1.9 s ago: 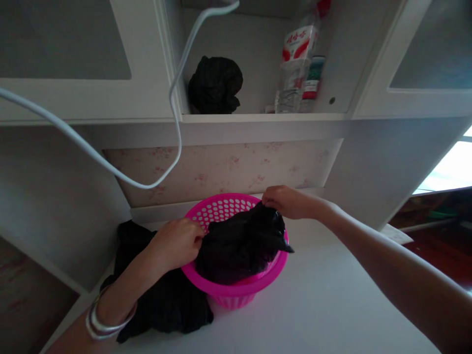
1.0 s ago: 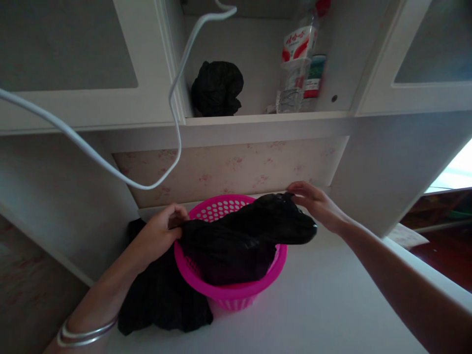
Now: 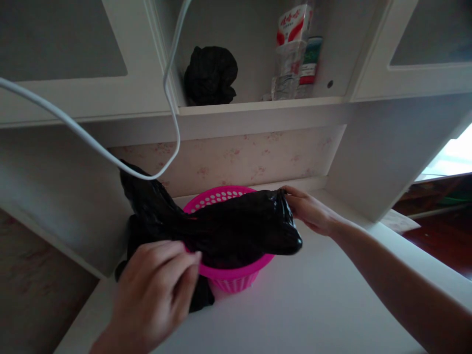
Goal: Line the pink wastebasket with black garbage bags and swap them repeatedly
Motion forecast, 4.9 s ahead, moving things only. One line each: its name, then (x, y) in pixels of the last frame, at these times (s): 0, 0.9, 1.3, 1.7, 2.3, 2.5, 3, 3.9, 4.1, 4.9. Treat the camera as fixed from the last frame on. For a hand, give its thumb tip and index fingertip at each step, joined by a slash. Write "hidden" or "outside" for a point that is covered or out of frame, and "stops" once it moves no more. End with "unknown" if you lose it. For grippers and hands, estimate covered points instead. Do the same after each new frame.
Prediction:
black garbage bag with trash inside: (225, 228) (223, 226) (227, 228) (239, 226) (237, 269) (234, 277) (236, 259) (236, 252) (237, 254) (233, 258)
left hand: (203, 258)/(207, 244) (188, 227)/(189, 219) (185, 228)/(188, 221) (237, 276)/(242, 247) (155, 306)/(190, 282) (185, 323)/(192, 297) (218, 276)/(222, 258) (210, 273)/(186, 246) unknown
right hand: (276, 198)/(273, 199) (248, 248)/(238, 246) (266, 225)/(261, 225) (278, 261)/(269, 270) (293, 287)/(289, 302) (276, 292)/(258, 276) (270, 286)/(254, 240) (266, 273)/(275, 244) (276, 280)/(278, 265) (252, 241)/(238, 226)

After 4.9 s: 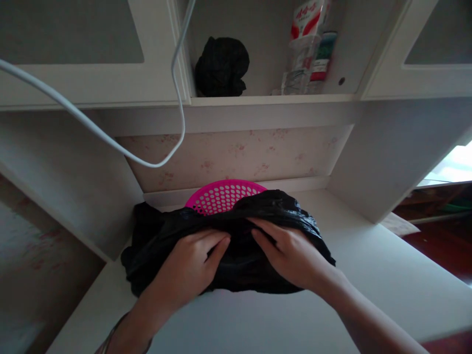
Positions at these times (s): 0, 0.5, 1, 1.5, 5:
black garbage bag with trash inside: (237, 246) (229, 247) (230, 229) (229, 221) hidden
left hand: (227, 240)/(234, 242) (207, 204)/(207, 197) (202, 193)/(202, 194) unknown
right hand: (257, 231)/(243, 217) (256, 220)/(246, 202) (253, 196)/(248, 189) (248, 190)/(245, 184) unknown

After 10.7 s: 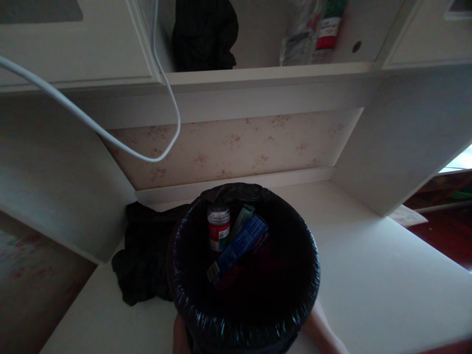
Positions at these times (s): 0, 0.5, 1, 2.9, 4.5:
black garbage bag with trash inside: (245, 270) (244, 272) (242, 275) (247, 260) (226, 276)
pink plastic wastebasket: (245, 277) (244, 277) (243, 281) (244, 291) (244, 291)
right hand: (289, 293)/(274, 276) (289, 292)/(277, 290) (284, 293)/(277, 294) (325, 254)/(306, 221) (250, 220)/(248, 219)

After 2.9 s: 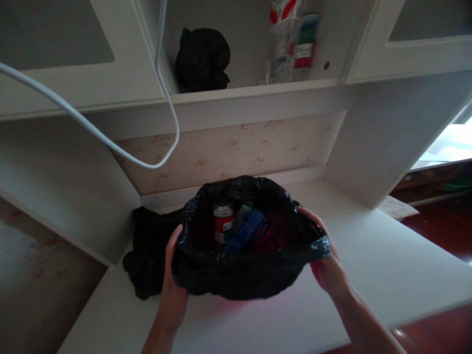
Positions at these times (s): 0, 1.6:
black garbage bag with trash inside: (247, 244) (230, 255)
right hand: (309, 233)/(296, 211) (248, 209)/(246, 209)

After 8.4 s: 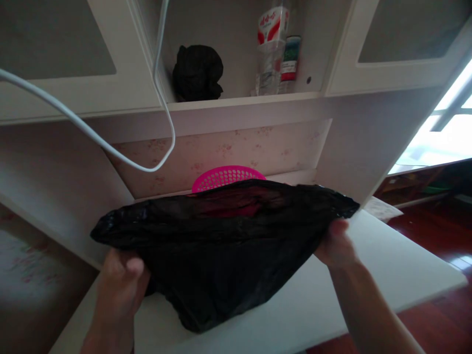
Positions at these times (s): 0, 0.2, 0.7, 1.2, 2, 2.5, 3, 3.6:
black garbage bag with trash inside: (225, 254) (219, 262) (244, 286) (246, 276) (253, 293) (242, 281) (239, 283) (233, 271)
right hand: (336, 225)/(301, 202) (311, 201)/(302, 207) (254, 238)/(245, 229) (256, 274)/(247, 257) (258, 249)/(256, 240) (240, 269)/(241, 246) (248, 265)/(254, 268) (276, 261)/(273, 276)

